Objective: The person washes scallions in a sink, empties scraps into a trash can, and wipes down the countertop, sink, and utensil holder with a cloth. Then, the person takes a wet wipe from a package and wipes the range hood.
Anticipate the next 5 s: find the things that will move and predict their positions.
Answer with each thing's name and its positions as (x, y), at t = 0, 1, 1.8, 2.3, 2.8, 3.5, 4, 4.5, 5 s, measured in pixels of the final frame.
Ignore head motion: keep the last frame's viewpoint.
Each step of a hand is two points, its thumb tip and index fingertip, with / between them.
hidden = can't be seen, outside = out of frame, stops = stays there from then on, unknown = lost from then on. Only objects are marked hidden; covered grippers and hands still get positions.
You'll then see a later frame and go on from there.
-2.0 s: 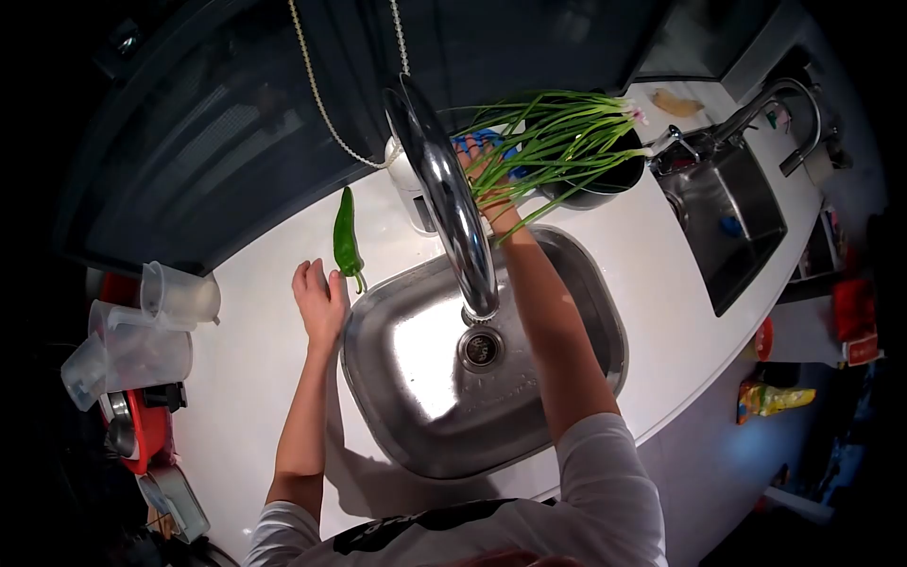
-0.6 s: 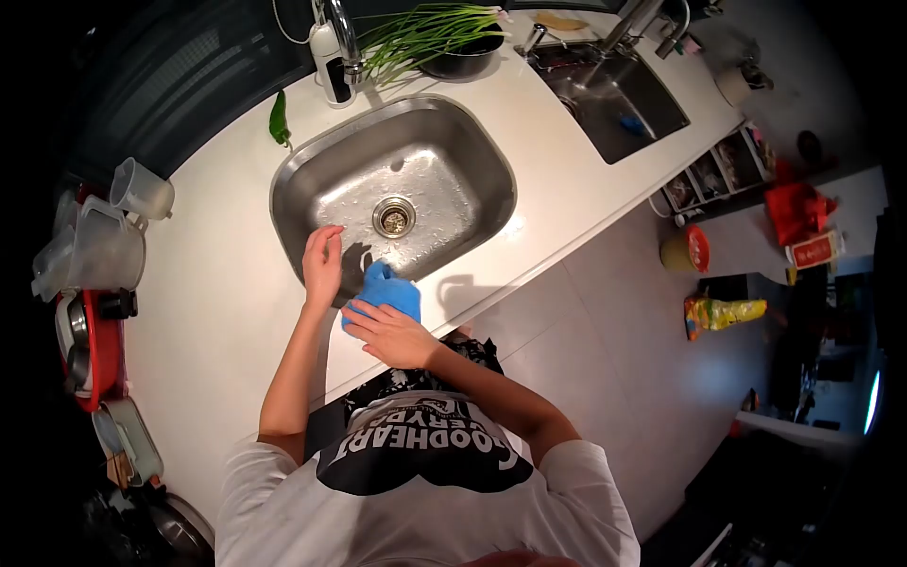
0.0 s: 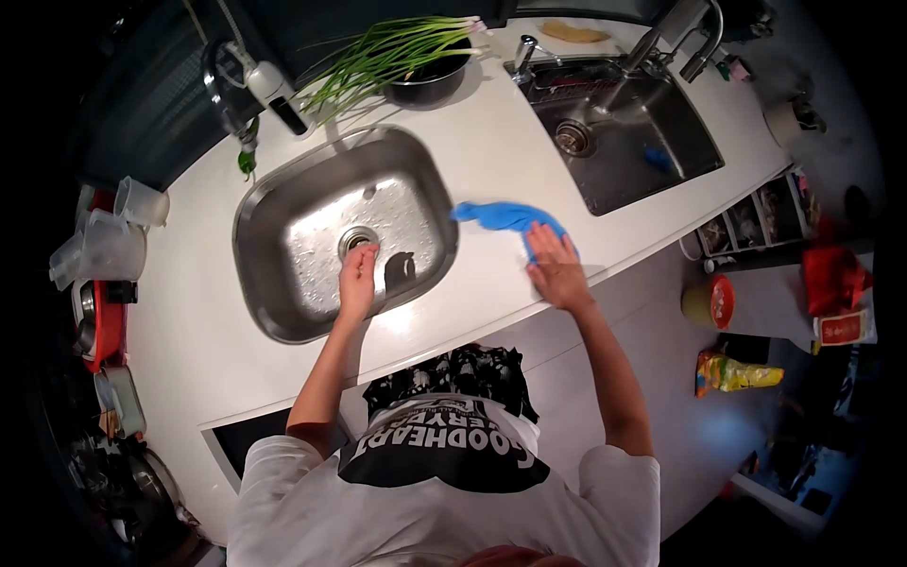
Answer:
blue cleaning cloth: (522, 223) (492, 193) (492, 51) (515, 116) (608, 229) (734, 185) (747, 172) (759, 145) (735, 110)
left hand: (369, 253)/(375, 249) (446, 227)/(441, 218) (473, 226)/(448, 206) (472, 227)/(450, 209) (461, 229)/(445, 212) (666, 188)/(655, 172) (694, 166)/(686, 155) (714, 148)/(701, 138) (723, 150)/(704, 130)
right hand: (530, 267)/(533, 232) (463, 226)/(451, 201) (472, 43)/(487, 30) (490, 124)/(493, 99) (582, 252)/(577, 222) (717, 180)/(723, 166) (736, 168)/(745, 162) (754, 141)/(760, 139) (724, 112)/(723, 99)

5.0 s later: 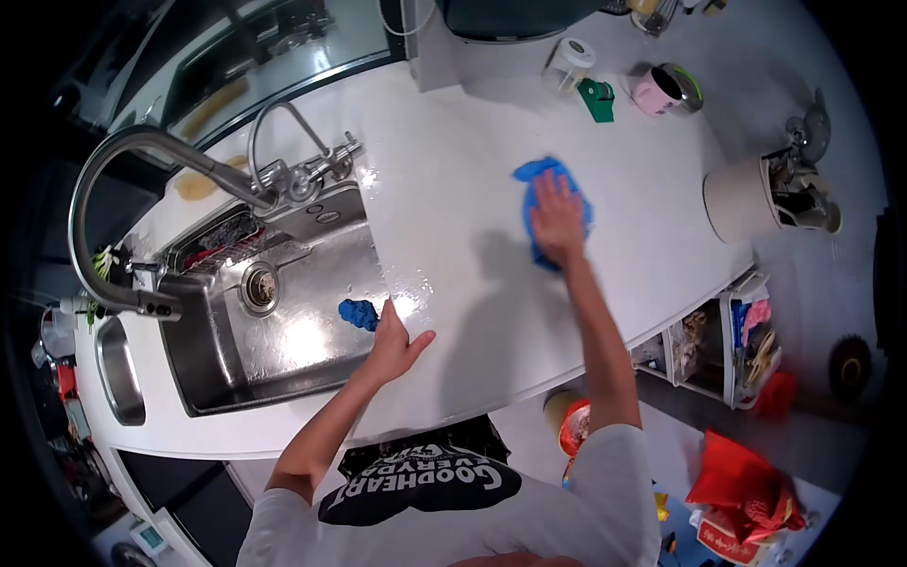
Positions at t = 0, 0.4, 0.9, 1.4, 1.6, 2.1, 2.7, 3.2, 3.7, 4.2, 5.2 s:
blue cleaning cloth: (556, 210) (389, 293) (449, 285) (397, 135) (371, 97) (372, 206) (293, 291) (247, 227) (210, 164) (303, 133) (155, 298)
tan loofah sponge: (206, 180) (206, 180) (206, 180) (206, 180) (206, 180) (206, 180) (206, 180) (212, 182) (157, 182) (145, 198) (185, 192)
left hand: (432, 334)/(397, 290) (348, 336)/(346, 319) (305, 353)/(310, 344) (312, 346)/(314, 340) (311, 344)/(312, 338) (305, 345)/(308, 340) (192, 222)/(180, 199) (200, 193)/(196, 183) (145, 204)/(144, 201) (133, 220)/(132, 217) (170, 204)/(164, 193)
right hand: (535, 210)/(539, 179) (362, 307)/(362, 296) (449, 285)/(483, 250) (383, 148)/(392, 115) (356, 111)/(363, 83) (382, 233)/(367, 204) (316, 263)/(316, 259) (324, 80)/(332, 74) (196, 241)/(194, 212) (275, 134)/(293, 119) (187, 284)/(185, 279)

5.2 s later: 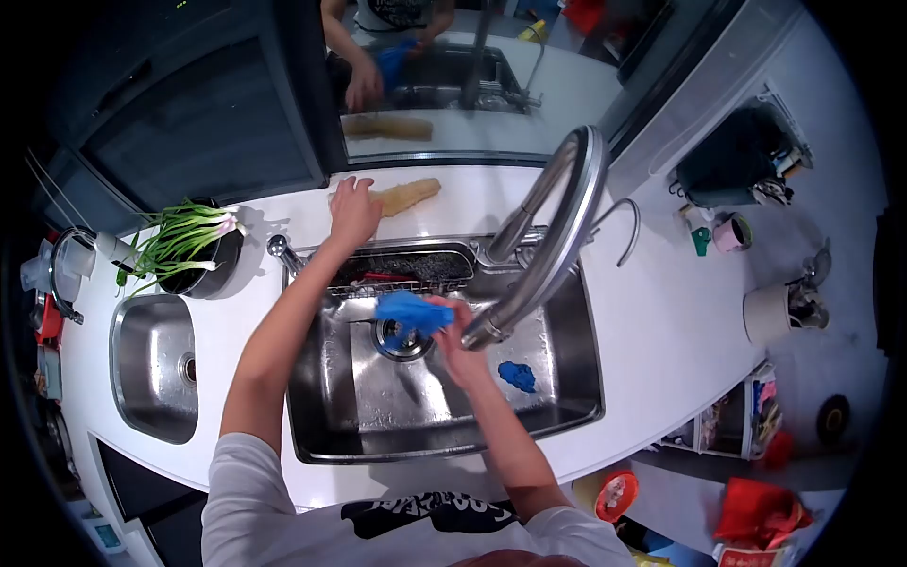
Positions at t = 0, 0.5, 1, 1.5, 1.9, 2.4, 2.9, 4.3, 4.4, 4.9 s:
blue cleaning cloth: (412, 315) (543, 268) (530, 329) (487, 381) (493, 379) (495, 392) (495, 381) hidden hidden (434, 411)
large steel gooseneck faucet: (588, 156) (569, 174) (611, 182) stops
left hand: (376, 203)/(369, 185) (462, 346)/(463, 302) (510, 353)/(511, 335) (479, 351)/(487, 351) (465, 349)/(483, 342) (471, 340)/(490, 338) (461, 365)/(457, 363) (462, 406)/(457, 407) (455, 402)/(449, 407) (449, 401)/(442, 402)
right hand: (445, 311)/(435, 304) (560, 242)/(549, 238) (532, 300)/(523, 295) (484, 357)/(476, 351) (497, 345)/(483, 347) (466, 340)/(473, 341) (500, 360)/(498, 365) (423, 384)/(415, 390) (416, 382)/(408, 389) (412, 386)/(406, 387)

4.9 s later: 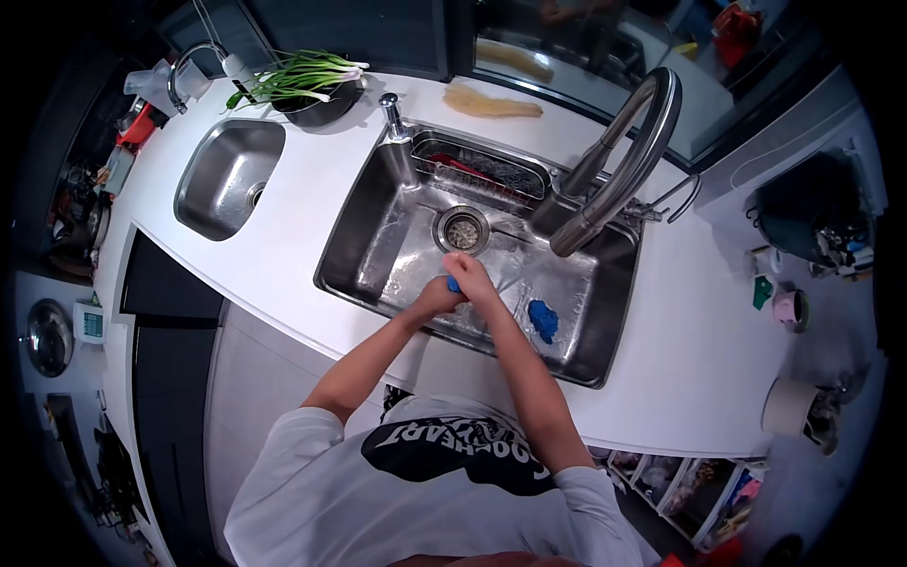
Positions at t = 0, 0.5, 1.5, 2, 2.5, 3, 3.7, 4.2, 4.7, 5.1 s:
blue cleaning cloth: (453, 285) (412, 251) (366, 331) (352, 322) stops
blue cleaning cloth: (543, 320) (543, 320) (543, 320) (514, 299) (521, 276) (504, 302) (498, 279) (524, 284) (511, 277) (512, 285)
left hand: (472, 292)/(465, 295) (395, 244)/(402, 259) (299, 316)/(282, 301) (473, 282)/(460, 265) (512, 265)/(523, 276) (506, 268)/(519, 276) (493, 250)/(489, 251) (518, 267)/(530, 271) (497, 256)/(515, 262) (505, 263)/(498, 265)
right hand: (447, 261)/(441, 262) (450, 269)/(446, 267) (438, 341)/(432, 330) (520, 297)/(521, 288) (497, 274)/(503, 279) (519, 265)/(520, 277) (511, 289)/(513, 278) (546, 269)/(557, 253) (614, 207)/(625, 197) (520, 261)/(514, 256)

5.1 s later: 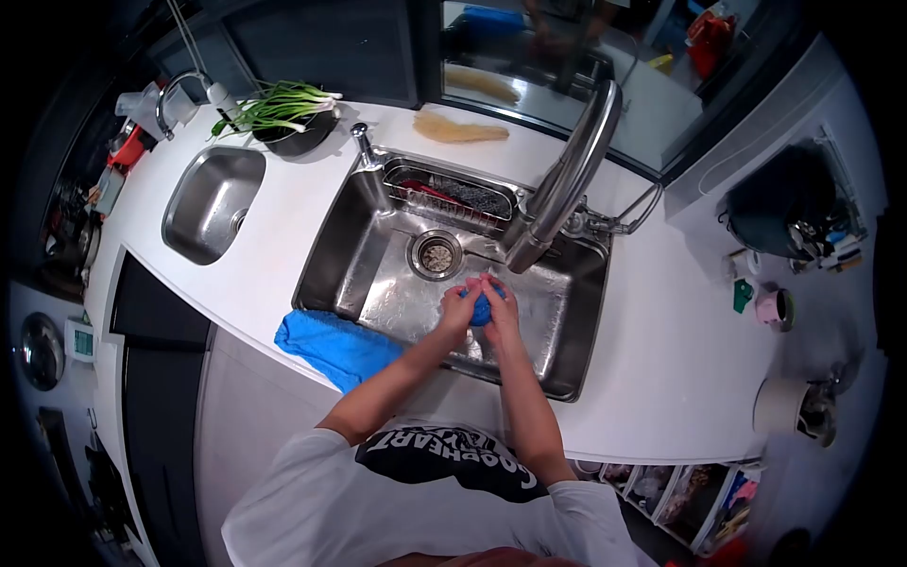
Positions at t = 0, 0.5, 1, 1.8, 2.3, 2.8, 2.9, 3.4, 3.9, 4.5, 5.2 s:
blue cleaning cloth: (480, 305) (487, 320) (497, 321) (488, 323) (488, 310) (579, 380) (588, 385) (641, 415) (740, 364) (694, 337) (769, 257)
left hand: (475, 284)/(469, 286) (499, 323)/(497, 318) (503, 331)/(500, 322) (499, 335)/(489, 338) (451, 274)/(461, 287) (560, 352)/(562, 338) (564, 354)/(564, 343) (519, 321)/(525, 304) (611, 313)/(611, 304) (698, 275)/(692, 264) (772, 231)/(759, 202)
right hand: (486, 280)/(481, 276) (483, 283)/(475, 290) (497, 285)/(489, 295) (484, 304)/(479, 311) (515, 313)/(516, 309) (579, 356)/(577, 340) (595, 369)/(599, 353) (676, 412)/(671, 387) (751, 357)/(751, 346) (668, 333)/(662, 309) (787, 256)/(781, 243)

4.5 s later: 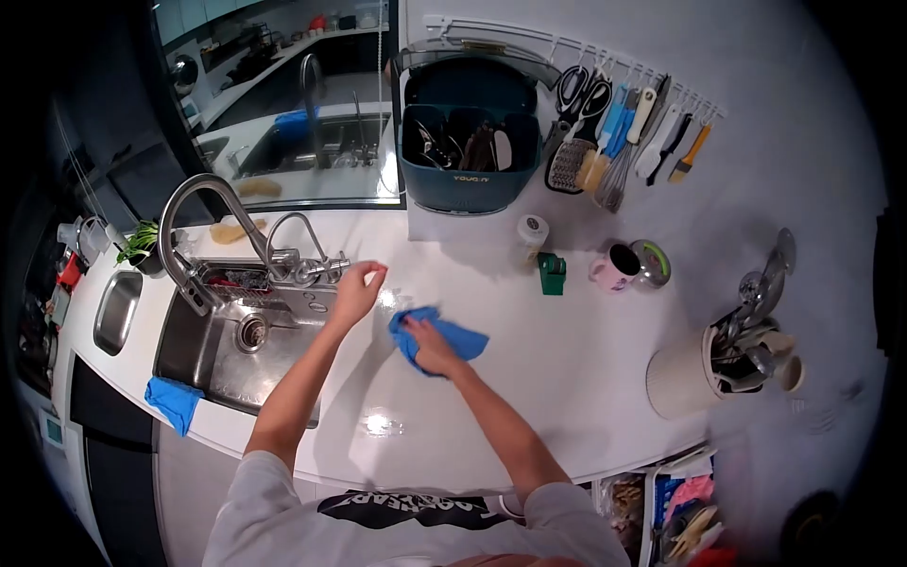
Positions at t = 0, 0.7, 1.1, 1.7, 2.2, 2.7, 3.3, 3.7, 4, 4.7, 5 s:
blue cleaning cloth: (437, 340) (515, 209) (514, 209) (545, 217) (541, 226) (487, 120) (442, 106) (442, 97) (478, 108) (482, 230) (485, 186)
transparent utensil holder lid: (475, 55) (475, 55) (475, 55) (469, 49) (420, 79) stops
left hand: (384, 273)/(381, 265) (435, 177)/(407, 162) (435, 171)/(393, 145) (408, 69)/(409, 47) (403, 153)/(413, 121) (417, 174)/(413, 130) (415, 179)/(417, 145) (414, 174)/(413, 138) (415, 175)/(414, 135) unknown
right hand: (417, 347)/(404, 324) (521, 192)/(526, 184) (522, 184)/(529, 176) (562, 208)/(547, 192) (554, 220)/(539, 206) (497, 77)/(510, 67) (395, 134)/(395, 122) (423, 86)/(428, 68) (486, 78)/(512, 62) (486, 209)/(506, 204) (462, 181)/(505, 164)

